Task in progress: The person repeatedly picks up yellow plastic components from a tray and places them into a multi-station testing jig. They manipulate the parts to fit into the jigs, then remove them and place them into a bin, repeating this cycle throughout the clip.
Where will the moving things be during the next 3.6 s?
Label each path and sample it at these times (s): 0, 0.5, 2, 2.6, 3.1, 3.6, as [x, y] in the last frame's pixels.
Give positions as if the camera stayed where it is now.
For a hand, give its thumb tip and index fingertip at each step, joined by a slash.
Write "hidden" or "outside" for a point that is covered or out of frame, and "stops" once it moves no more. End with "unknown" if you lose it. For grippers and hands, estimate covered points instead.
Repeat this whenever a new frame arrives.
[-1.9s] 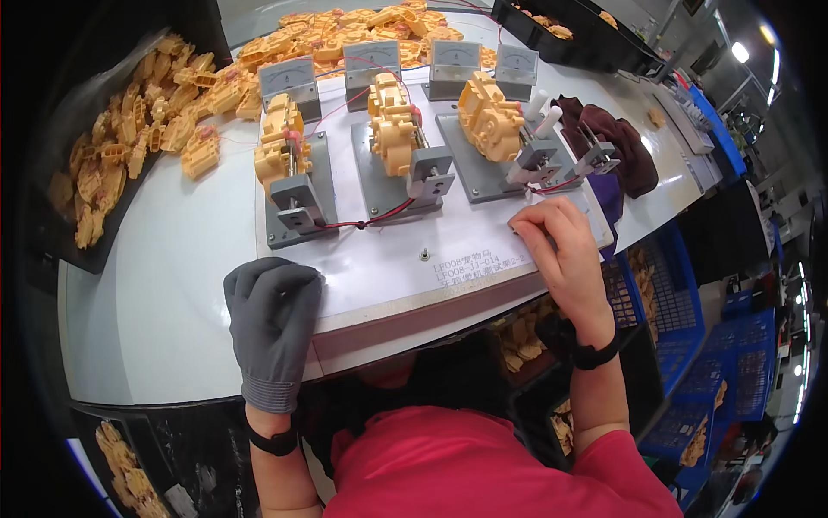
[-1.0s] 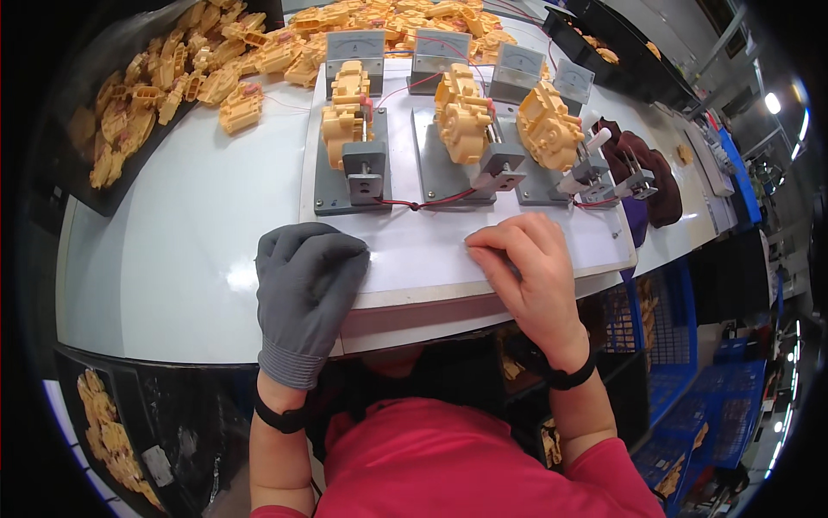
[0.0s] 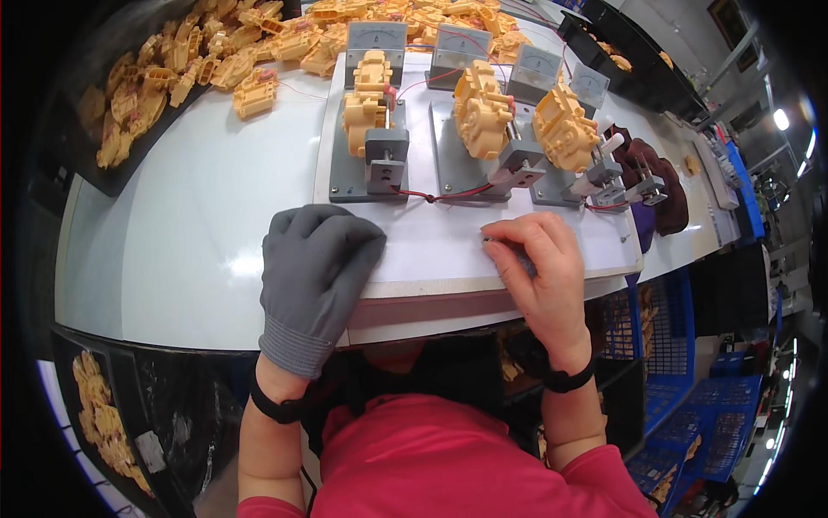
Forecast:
left hand: [372, 246]/[370, 234] [373, 248]/[369, 236] [341, 257]/[334, 245] [360, 255]/[358, 242] [321, 42]/[326, 52] [354, 43]/[323, 68]
right hand: [489, 247]/[494, 234] [490, 247]/[496, 237] [473, 251]/[485, 241] [487, 251]/[496, 237] [359, 238]/[391, 151] [339, 261]/[347, 196]

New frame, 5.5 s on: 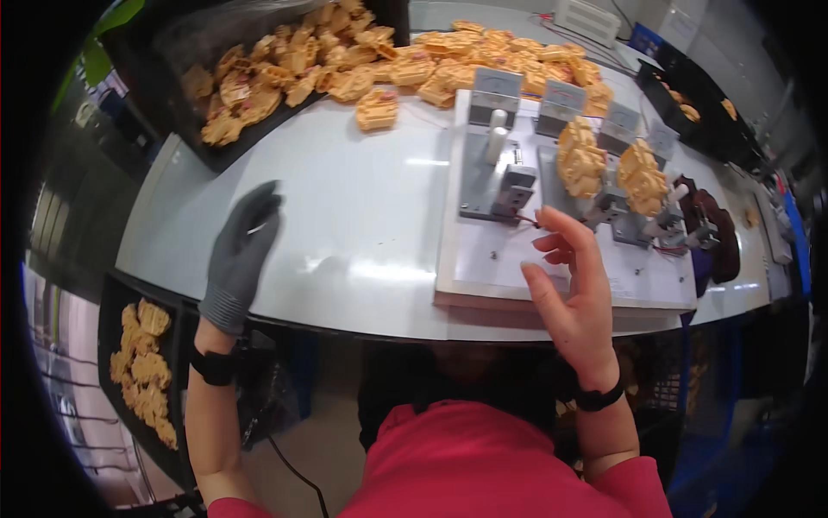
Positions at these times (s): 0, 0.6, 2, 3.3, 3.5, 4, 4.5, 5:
left hand: [260, 221]/[259, 194] [344, 260]/[335, 227] [329, 274]/[324, 255] [349, 276]/[349, 256] [351, 275]/[351, 254] [355, 274]/[352, 254] unknown
right hand: [533, 268]/[552, 213] [561, 271]/[568, 264] [562, 278]/[573, 269] [583, 286]/[588, 272] [581, 283]/[586, 270] [581, 281]/[588, 271] stops

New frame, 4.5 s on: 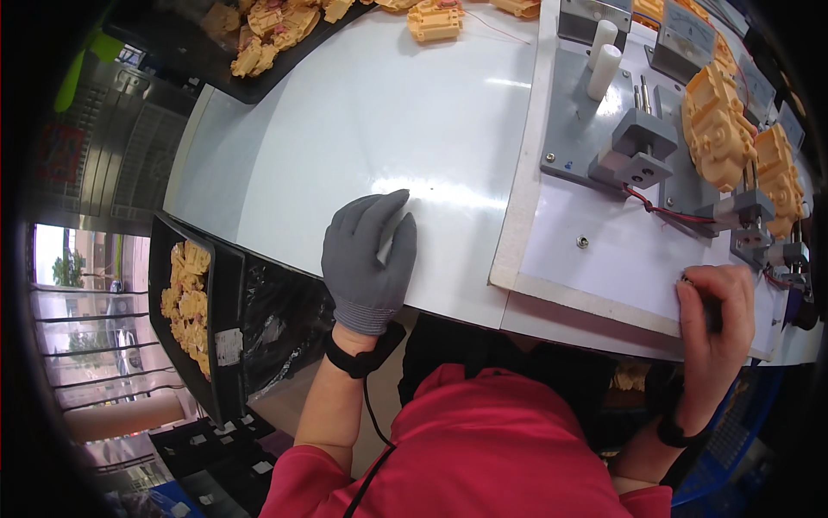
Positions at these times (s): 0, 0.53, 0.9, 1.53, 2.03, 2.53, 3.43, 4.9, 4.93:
yellow plastic gearbox: [718, 127] [718, 127] [718, 127] [718, 127] [718, 127] [718, 127] [718, 127] [701, 137] [692, 131]
right hand: [682, 289]/[695, 280] [686, 284]/[698, 280] [686, 284]/[698, 282] [687, 282]/[698, 284] [685, 281]/[696, 282] [687, 281]/[697, 282] [686, 275]/[696, 279] [689, 245]/[726, 205] [685, 248]/[720, 209]

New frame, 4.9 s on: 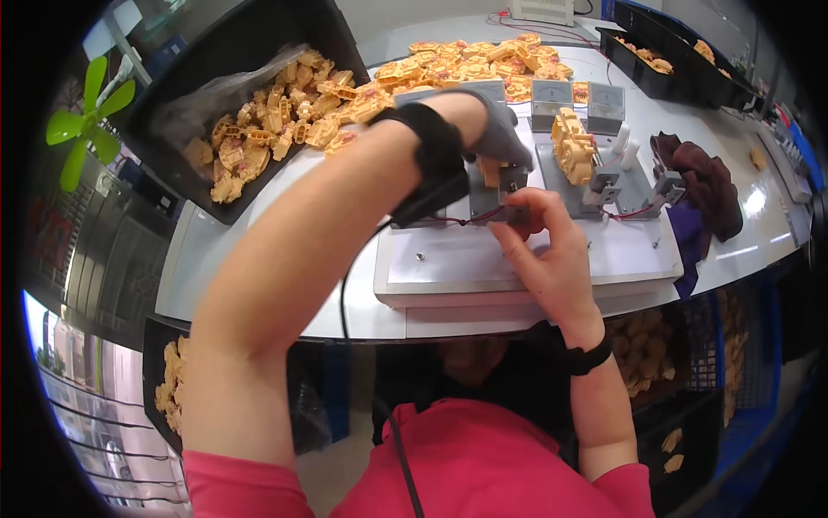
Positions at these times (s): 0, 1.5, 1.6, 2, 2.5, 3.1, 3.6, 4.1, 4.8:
left hand: [524, 164]/[499, 137] [362, 263]/[355, 240] [370, 264]/[364, 245] [383, 269]/[378, 256] [382, 269]/[378, 257] [381, 269]/[377, 257] [378, 270]/[374, 258] stops
right hand: [495, 230]/[511, 195] [627, 231]/[632, 219] [621, 234]/[627, 222] [611, 232]/[622, 230] [608, 236]/[618, 227] [602, 235]/[614, 226] [636, 239]/[634, 231] [636, 238]/[636, 232] [631, 242]/[631, 238]

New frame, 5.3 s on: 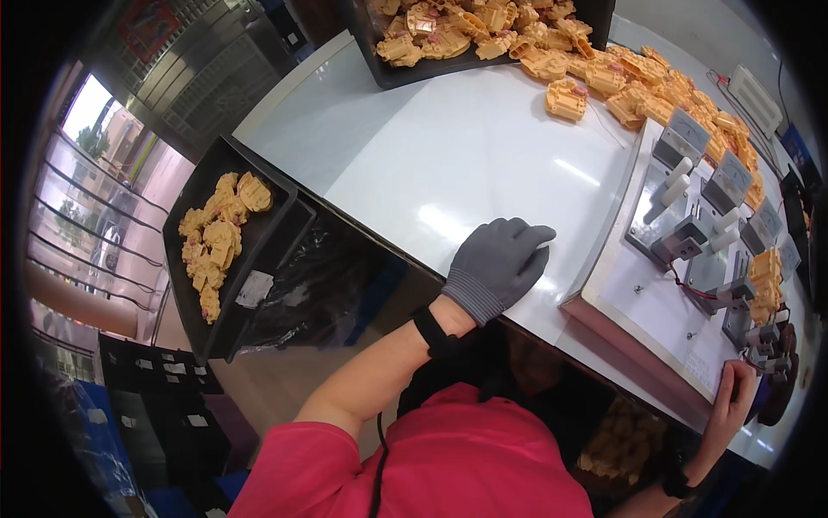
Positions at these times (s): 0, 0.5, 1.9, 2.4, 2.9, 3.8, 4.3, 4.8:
left hand: [542, 249]/[546, 235] [543, 251]/[548, 236] [539, 249]/[547, 231] [521, 246]/[542, 228] [496, 214]/[511, 189] [745, 274]/[773, 277] [738, 257]/[768, 257] [734, 259]/[766, 259]
right hand: [731, 370]/[730, 372] [732, 371]/[732, 369] [727, 374]/[729, 372] [726, 374]/[728, 372] [713, 367]/[723, 360] [736, 366]/[765, 350] [716, 369]/[732, 359] [714, 362]/[716, 358]

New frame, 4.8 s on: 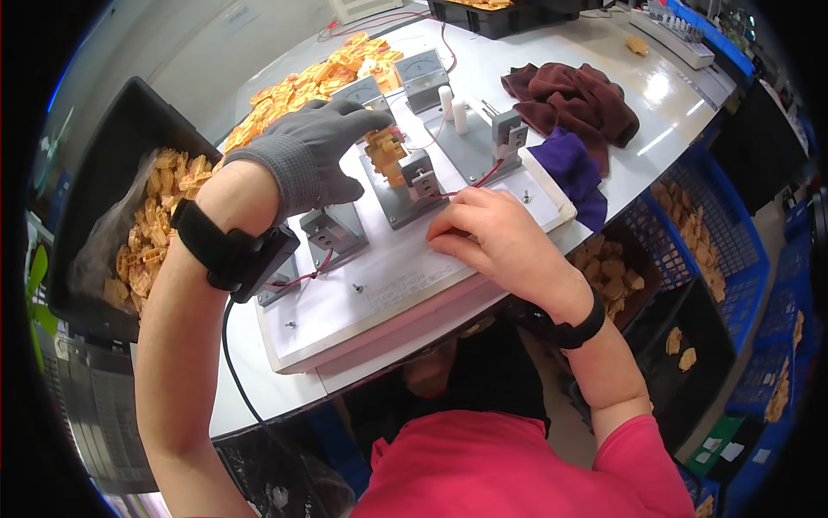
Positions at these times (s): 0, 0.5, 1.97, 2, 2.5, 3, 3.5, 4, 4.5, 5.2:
yellow plastic gearbox: [386, 153] [385, 155] [466, 350] [476, 360] [678, 260] hidden hidden hidden hidden hidden
left hand: [340, 186]/[379, 123] [340, 187]/[380, 124] [424, 371]/[457, 316] [440, 381]/[473, 327] [364, 375]/[367, 321] [258, 396]/[242, 376] [248, 406]/[231, 392] [243, 398]/[222, 385] [231, 403]/[213, 391] [228, 413]/[211, 398]
right hand: [439, 246]/[440, 238] [438, 240]/[442, 235] [455, 335]/[478, 267] [467, 356]/[481, 289] [670, 264]/[670, 264] [607, 281]/[602, 280] [481, 442]/[433, 417] [264, 78]/[288, 59] [256, 106]/[284, 82] [258, 149]/[278, 123]

